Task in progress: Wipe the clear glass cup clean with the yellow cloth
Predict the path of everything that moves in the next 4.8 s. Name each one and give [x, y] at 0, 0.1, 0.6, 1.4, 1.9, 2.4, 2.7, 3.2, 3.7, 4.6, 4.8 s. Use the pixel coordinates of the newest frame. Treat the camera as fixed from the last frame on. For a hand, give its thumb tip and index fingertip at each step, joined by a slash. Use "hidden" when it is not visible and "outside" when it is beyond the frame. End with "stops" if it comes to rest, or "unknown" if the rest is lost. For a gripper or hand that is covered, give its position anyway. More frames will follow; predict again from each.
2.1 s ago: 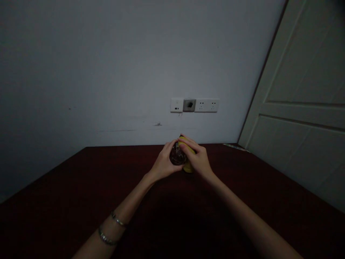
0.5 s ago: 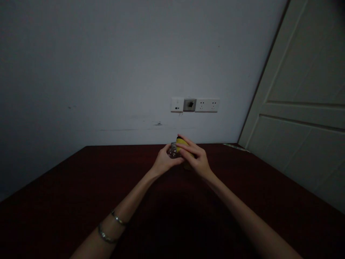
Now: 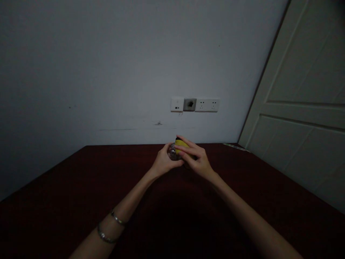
yellow cloth: [182, 147] [181, 147] [189, 155] [190, 155] [187, 156] [187, 156] [182, 145] [186, 152] [188, 154] [182, 148] [183, 148]
left hand: [185, 162]/[178, 145] [184, 161]/[178, 146] [184, 158]/[180, 150] [181, 167]/[176, 144] [183, 164]/[175, 141] [183, 164]/[178, 140] [183, 163]/[177, 139] [184, 162]/[177, 138] [183, 165]/[181, 141] [185, 167]/[183, 148] [186, 166]/[183, 147]
right hand: [181, 152]/[176, 145] [180, 153]/[175, 146] [185, 152]/[181, 137] [180, 155]/[184, 137] [184, 147]/[180, 137] [184, 145]/[179, 138] [183, 151]/[176, 142] [182, 146]/[176, 138] [182, 146]/[177, 139] [181, 154]/[174, 147] [183, 152]/[176, 146]

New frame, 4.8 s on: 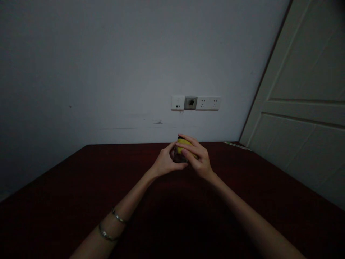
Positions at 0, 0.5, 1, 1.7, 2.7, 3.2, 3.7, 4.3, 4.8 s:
yellow cloth: [184, 146] [186, 146] [185, 146] [190, 154] [188, 154] [186, 149] [185, 148] [182, 143] [188, 149]
left hand: [187, 165]/[184, 145] [188, 162]/[184, 145] [187, 163]/[183, 144] [185, 155]/[182, 143] [186, 161]/[179, 144] [185, 159]/[176, 137] [185, 159]/[176, 136] [186, 159]/[178, 135] [188, 161]/[179, 140]
right hand: [184, 151]/[177, 145] [187, 149]/[180, 144] [186, 154]/[178, 148] [189, 158]/[183, 136] [180, 151]/[182, 136] [183, 146]/[179, 139] [182, 146]/[177, 138] [181, 149]/[175, 140] [182, 144]/[177, 137]

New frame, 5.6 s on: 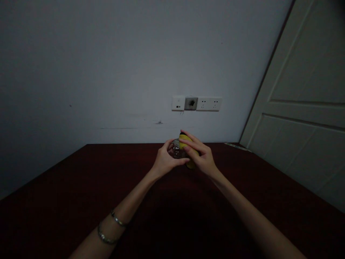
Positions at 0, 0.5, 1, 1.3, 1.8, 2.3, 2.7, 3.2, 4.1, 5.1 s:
clear glass cup: [178, 149] [180, 150] [183, 151] [179, 148] [180, 150] [179, 150] [179, 151] [177, 152] [183, 155] [179, 154]
yellow cloth: [187, 147] [188, 147] [194, 154] [192, 153] [191, 152] [188, 153] [187, 147] [183, 146] [192, 155] [184, 146]
left hand: [189, 160]/[179, 141] [190, 163]/[180, 142] [190, 168]/[182, 142] [186, 157]/[183, 145] [184, 160]/[185, 151] [186, 166]/[178, 140] [188, 164]/[181, 140] [186, 164]/[181, 140] [190, 171]/[184, 142] [187, 166]/[183, 147]
right hand: [186, 147]/[180, 139] [187, 148]/[181, 140] [193, 138]/[186, 134] [185, 160]/[184, 136] [180, 161]/[184, 135] [179, 153]/[183, 135] [184, 149]/[179, 141] [182, 153]/[176, 145] [185, 142]/[179, 140] [180, 150]/[175, 143]

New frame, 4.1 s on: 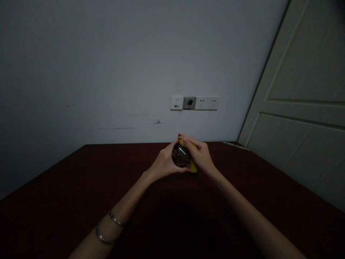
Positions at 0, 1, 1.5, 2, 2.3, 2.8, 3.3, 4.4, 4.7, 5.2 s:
clear glass cup: [181, 155] [178, 153] [180, 152] [178, 150] [174, 149] [173, 151] [177, 150] [173, 148] [174, 149] [177, 150]
yellow cloth: [190, 154] [183, 146] [188, 151] [187, 152] [181, 147] [179, 148] [185, 147] [185, 152] stops
left hand: [188, 170]/[182, 141] [186, 165]/[181, 147] [190, 165]/[183, 146] [188, 163]/[182, 148] [184, 160]/[181, 146] [182, 159]/[180, 148] [188, 160]/[184, 149] [182, 149]/[182, 149] [182, 150]/[182, 151] [182, 167]/[174, 138]
right hand: [183, 142]/[178, 139] [178, 150]/[173, 143] [184, 144]/[179, 139] [184, 144]/[179, 139] [179, 155]/[172, 149] [175, 156]/[168, 152] [182, 148]/[177, 144] [176, 165]/[179, 135] [176, 163]/[180, 135] [178, 153]/[181, 137]

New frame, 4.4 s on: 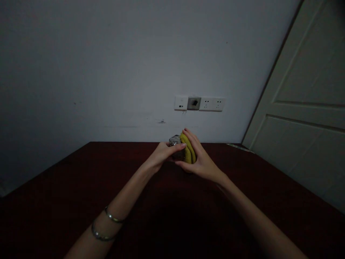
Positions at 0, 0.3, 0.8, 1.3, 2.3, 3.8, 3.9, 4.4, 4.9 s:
clear glass cup: [176, 145] [177, 146] [180, 148] [181, 148] [183, 151] [183, 149] [180, 150] [180, 146] [179, 146]
yellow cloth: [189, 150] [189, 151] [191, 151] [192, 154] [195, 155] [193, 148] [187, 144] stops
left hand: [186, 146]/[186, 146] [186, 148]/[186, 149] [185, 165]/[177, 136] [189, 162]/[182, 139] [189, 165]/[184, 139] [192, 162]/[186, 142] [190, 161]/[185, 143] [190, 157]/[183, 141] [190, 155]/[185, 145]
right hand: [179, 162]/[183, 131] [179, 160]/[184, 132] [181, 151]/[185, 134] [190, 140]/[184, 133] [188, 141]/[183, 136] [187, 144]/[181, 138] [184, 149]/[177, 143] [186, 148]/[180, 140] [187, 150]/[181, 145]

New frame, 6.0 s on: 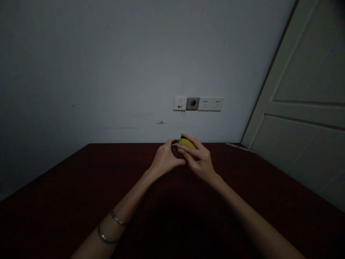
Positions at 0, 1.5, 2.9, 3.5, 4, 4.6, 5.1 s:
clear glass cup: [177, 149] [178, 150] [177, 154] [178, 155] [181, 156] [181, 152] [181, 151]
yellow cloth: [187, 146] [191, 156] [182, 151] [182, 149] [185, 147] [187, 146] [190, 150]
left hand: [186, 159]/[179, 144] [184, 154]/[183, 153] [187, 165]/[182, 141] [187, 166]/[183, 144] [188, 168]/[185, 148] [191, 164]/[186, 149] [190, 163]/[185, 148]
right hand: [184, 152]/[177, 146] [186, 159]/[184, 138] [182, 159]/[175, 147] [181, 156]/[173, 146] [183, 150]/[176, 143] [186, 149]/[179, 142] [189, 148]/[182, 141]

